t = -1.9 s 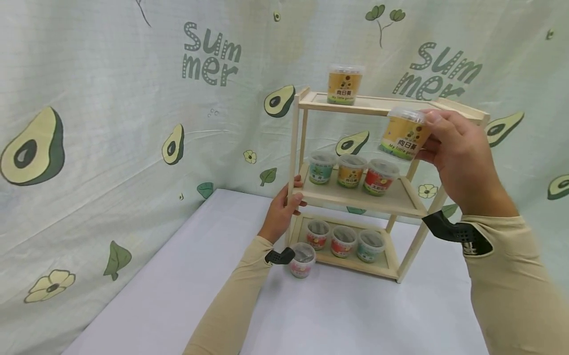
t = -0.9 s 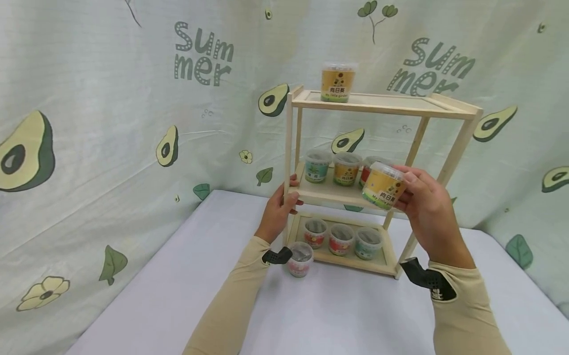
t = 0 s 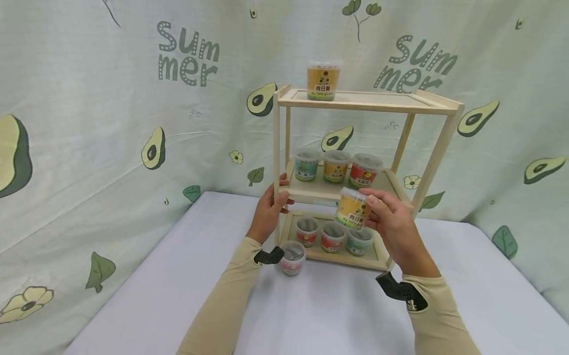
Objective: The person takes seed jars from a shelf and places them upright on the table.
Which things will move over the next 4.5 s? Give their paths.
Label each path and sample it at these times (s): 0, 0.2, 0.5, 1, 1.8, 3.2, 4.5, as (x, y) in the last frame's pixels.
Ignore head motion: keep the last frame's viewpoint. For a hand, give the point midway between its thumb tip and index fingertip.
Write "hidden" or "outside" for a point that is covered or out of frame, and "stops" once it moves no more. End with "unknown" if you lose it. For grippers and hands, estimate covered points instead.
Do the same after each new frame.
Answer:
yellow-label seed jar: (353, 209) (348, 215) (341, 226) (338, 235) (330, 247) (322, 262) (322, 265)
right hand: (366, 196) (360, 202) (352, 212) (349, 222) (339, 236) (327, 252) (327, 259)

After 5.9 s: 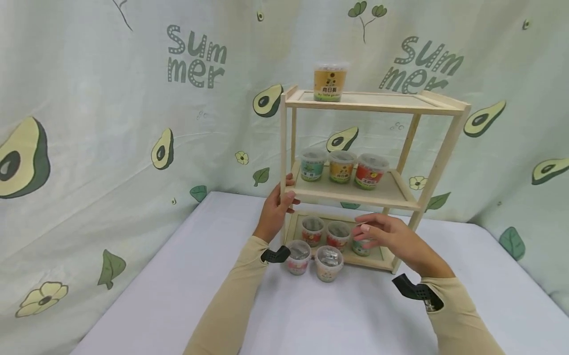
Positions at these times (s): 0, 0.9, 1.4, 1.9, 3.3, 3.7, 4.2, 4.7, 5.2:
yellow-label seed jar: (330, 82) (330, 82) (330, 82) (330, 82) (330, 82) (331, 84) (333, 84) (340, 80) (346, 74)
right hand: (362, 226) (382, 162) (414, 108) (429, 65) (338, 62) (332, 60) (335, 62) (344, 61) (350, 56)

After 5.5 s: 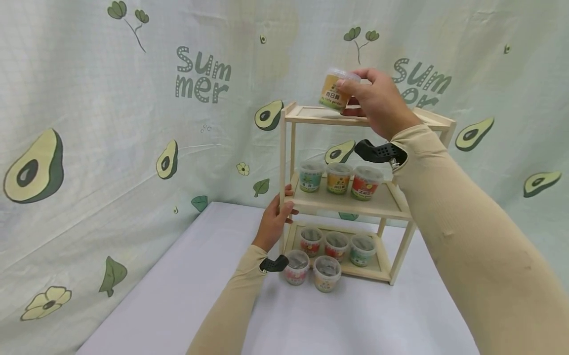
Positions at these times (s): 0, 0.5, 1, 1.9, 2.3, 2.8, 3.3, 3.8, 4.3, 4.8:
yellow-label seed jar: (339, 90) (346, 83) (362, 83) (402, 117) (400, 145) (387, 186) (377, 209) (372, 221) (374, 234) (370, 247)
right hand: (342, 75) (353, 68) (372, 66) (417, 103) (415, 134) (401, 179) (386, 203) (381, 215) (385, 231) (382, 246)

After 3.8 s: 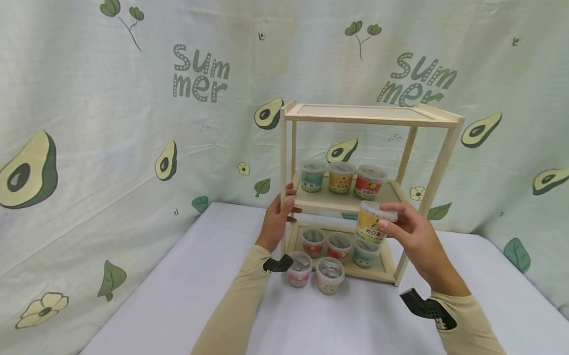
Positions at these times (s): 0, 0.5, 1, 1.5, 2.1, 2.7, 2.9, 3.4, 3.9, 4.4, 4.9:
yellow-label seed jar: (374, 223) (376, 236) (372, 250) (367, 262) (359, 277) stops
right hand: (383, 216) (388, 233) (385, 248) (378, 259) (368, 276) (372, 289) (373, 291) (370, 289) (369, 287) stops

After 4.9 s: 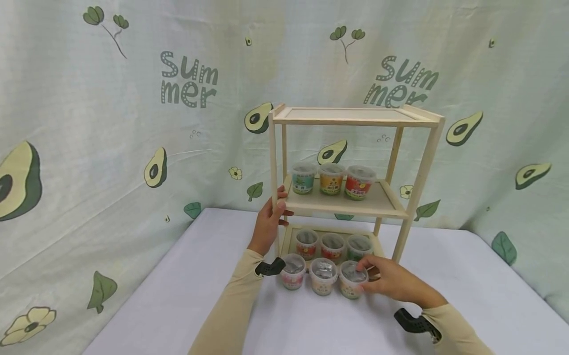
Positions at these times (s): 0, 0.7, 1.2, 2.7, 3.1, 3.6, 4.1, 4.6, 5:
right hand: (361, 283) (369, 267) (372, 255) (384, 183) (377, 171) (370, 167) (365, 169) stops

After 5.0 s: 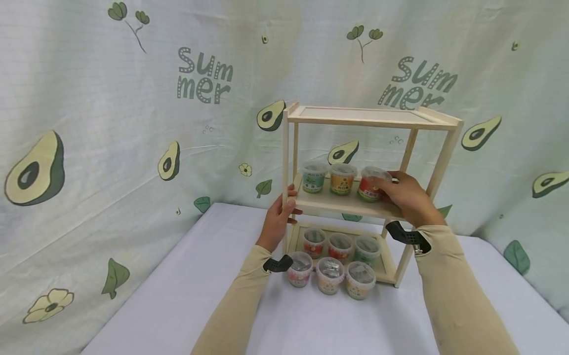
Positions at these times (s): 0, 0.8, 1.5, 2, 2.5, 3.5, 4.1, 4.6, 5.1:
red-label seed jar: (373, 184) (380, 181) (386, 184) (392, 194) (398, 211) (400, 251) (400, 261) (395, 275) (393, 286)
right hand: (381, 174) (391, 170) (396, 175) (403, 186) (409, 203) (410, 244) (406, 254) (399, 270) (397, 281)

